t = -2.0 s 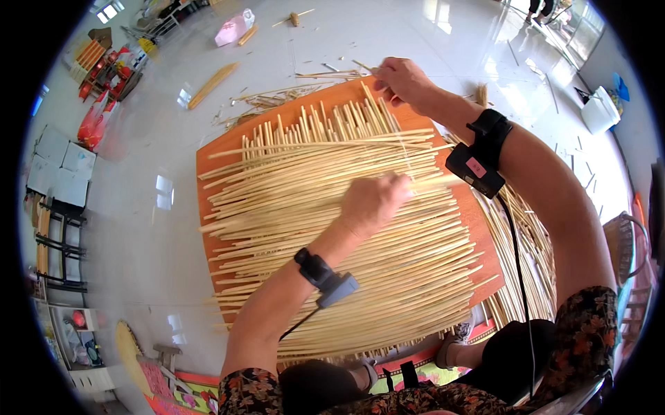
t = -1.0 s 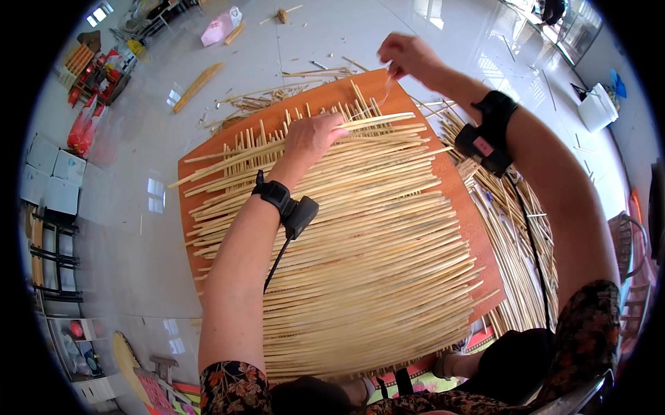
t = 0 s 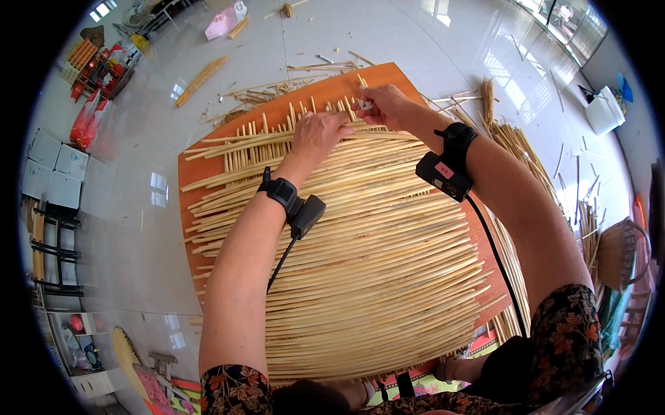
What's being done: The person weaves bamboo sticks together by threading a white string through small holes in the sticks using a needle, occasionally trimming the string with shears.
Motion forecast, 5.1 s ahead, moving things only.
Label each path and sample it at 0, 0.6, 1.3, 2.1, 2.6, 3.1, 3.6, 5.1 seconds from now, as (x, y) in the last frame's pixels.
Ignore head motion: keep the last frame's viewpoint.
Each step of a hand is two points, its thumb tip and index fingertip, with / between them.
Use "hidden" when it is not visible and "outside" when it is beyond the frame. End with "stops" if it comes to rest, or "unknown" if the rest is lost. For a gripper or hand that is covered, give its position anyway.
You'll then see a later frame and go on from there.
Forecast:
length of white string: (364, 106) (363, 104) hidden hidden hidden hidden hidden (403, 138)
left hand: (352, 131)/(344, 124) (348, 139)/(346, 123) (360, 146)/(350, 121) (324, 156)/(296, 134) (323, 158)/(294, 134) (365, 153)/(344, 128) (362, 154)/(343, 129) (301, 279)/(279, 246)
right hand: (360, 86)/(360, 101) (360, 83)/(357, 96) (361, 92)/(358, 103) (352, 112)/(356, 118) (358, 101)/(353, 109) (361, 96)/(356, 107) (359, 88)/(357, 100) (405, 247)/(407, 202)

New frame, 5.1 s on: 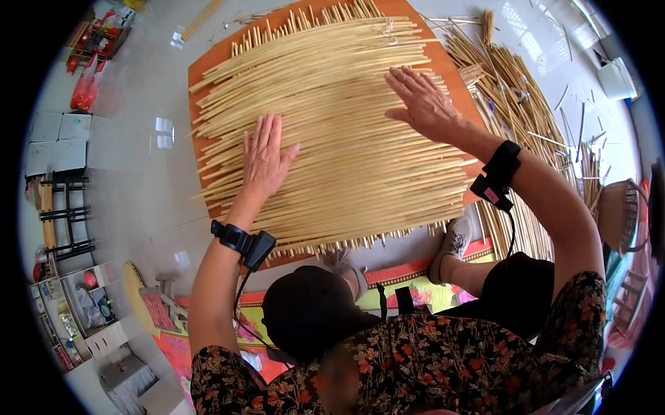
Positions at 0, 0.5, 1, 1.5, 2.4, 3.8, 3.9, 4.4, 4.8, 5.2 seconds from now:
left hand: (294, 145)/(276, 116) (293, 158)/(274, 128) (295, 155)/(273, 126) (296, 154)/(273, 126) (283, 221)/(260, 188) (275, 60)/(260, 46) stops
right hand: (389, 111)/(390, 74) (377, 176)/(373, 130) (389, 197)/(381, 150) (388, 194)/(381, 148) (393, 193)/(386, 147) (398, 204)/(390, 158) unknown

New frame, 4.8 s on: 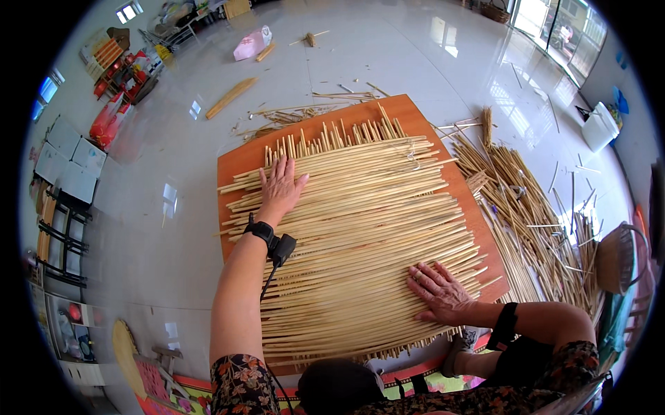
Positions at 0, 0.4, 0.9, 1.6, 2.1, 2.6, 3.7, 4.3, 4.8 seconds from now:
length of white string: (412, 156) (412, 156) (412, 156) (412, 156) (412, 156) (412, 156) (412, 156) (409, 162) (393, 163)
green-handled shears: hidden hidden hidden hidden hidden (472, 390) (542, 330) (487, 154) (446, 183)
right hand: (417, 318)/(410, 280) (420, 244)/(414, 225) (397, 172)/(398, 168) (479, 192)/(481, 192) (550, 307)/(546, 305) (476, 396)/(477, 394) (539, 335)/(542, 334) (491, 171)/(491, 171) (449, 193)/(449, 193)

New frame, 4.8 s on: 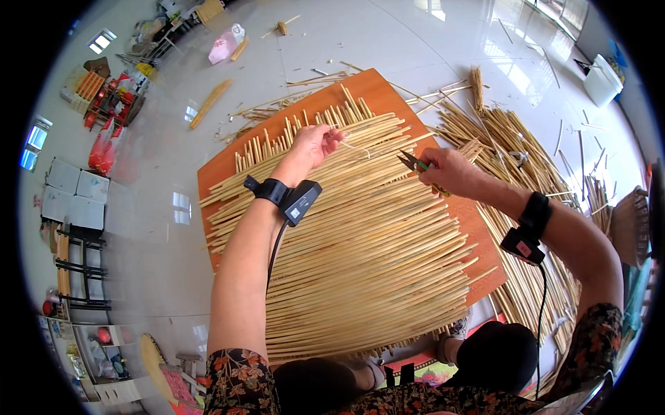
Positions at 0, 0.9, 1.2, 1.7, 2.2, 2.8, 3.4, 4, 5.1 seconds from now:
length of white string: (359, 149) (319, 147) (317, 147) (316, 150) (311, 159) (283, 215) outside (418, 398) (425, 366)
green-handled shears: (419, 165) (335, 149) (326, 147) (323, 149) (326, 152) (501, 180) hidden hidden hidden
left hand: (329, 127)/(332, 130) (314, 142)/(315, 145) (315, 142)/(316, 146) (313, 146)/(315, 150) (310, 153)/(311, 157) (280, 177)/(279, 188) (375, 372)/(378, 372) (411, 393)/(416, 391) (424, 394)/(431, 365)
right hand: (422, 177)/(423, 175) (333, 140)/(333, 159) (326, 139)/(323, 156) (321, 143)/(324, 159) (324, 148)/(327, 163) (492, 162)/(487, 182) (488, 343)/(492, 341) (426, 373)/(414, 351) (421, 381)/(415, 387)

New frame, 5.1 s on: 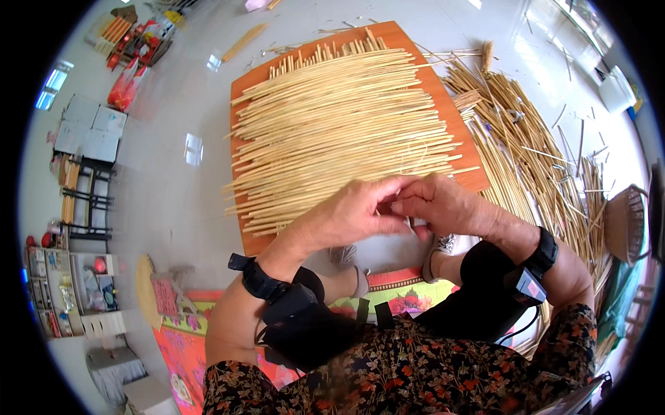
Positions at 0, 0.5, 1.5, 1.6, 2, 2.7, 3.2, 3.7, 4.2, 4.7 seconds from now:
length of white string: (405, 176) (339, 198) (290, 358) (287, 361) hidden hidden hidden hidden hidden hidden
metal needle: (395, 201) (363, 176) (364, 202) (364, 204) (364, 211) hidden hidden hidden hidden (394, 227)
small ball of white string: hidden hidden (303, 334) (303, 334) (303, 334) (303, 334) (303, 334) (308, 331) (282, 322) (265, 329)
left hand: (404, 215)/(412, 193) (325, 226)/(338, 227) (288, 375)/(288, 375) (285, 370)/(282, 368) (306, 311)/(304, 307) (328, 258)/(330, 260) (290, 319)/(288, 316) (307, 335)/(309, 330) (282, 319)/(285, 316) (260, 318)/(276, 311)
right hand: (402, 209)/(397, 223) (376, 171)/(378, 177) (337, 213)/(342, 219) (341, 218)/(347, 224) (368, 206)/(370, 210) (433, 201)/(433, 206) (431, 198)/(429, 203) (436, 192)/(434, 198) (424, 187)/(419, 194) (410, 222)/(402, 227)

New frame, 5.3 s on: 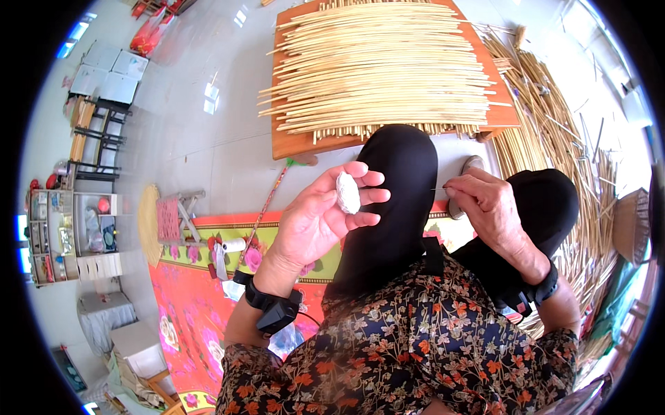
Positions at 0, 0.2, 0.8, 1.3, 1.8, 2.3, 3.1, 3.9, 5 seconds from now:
metal needle: (439, 188) (442, 200) (526, 184) (514, 161) (501, 138) (487, 117) (470, 175) (495, 82) (403, 64)
small ball of white string: (348, 193) (376, 192) (452, 183) (430, 221) (440, 191) (451, 151) (470, 184) (402, 86) hidden
left hand: (330, 190)/(361, 164) (365, 195)/(385, 163) (429, 186)/(439, 168) (429, 239)/(434, 239) (421, 253)/(430, 254) (444, 161)/(454, 146) (462, 199)/(465, 150) (394, 95)/(397, 83) (384, 74)/(386, 57)
right hand: (454, 194)/(452, 189) (456, 204)/(452, 198) (533, 196)/(529, 187) (545, 121)/(538, 120) (528, 112)/(522, 113) (499, 120)/(490, 117) (477, 190)/(477, 176) (508, 84)/(499, 86) (415, 61)/(411, 72)

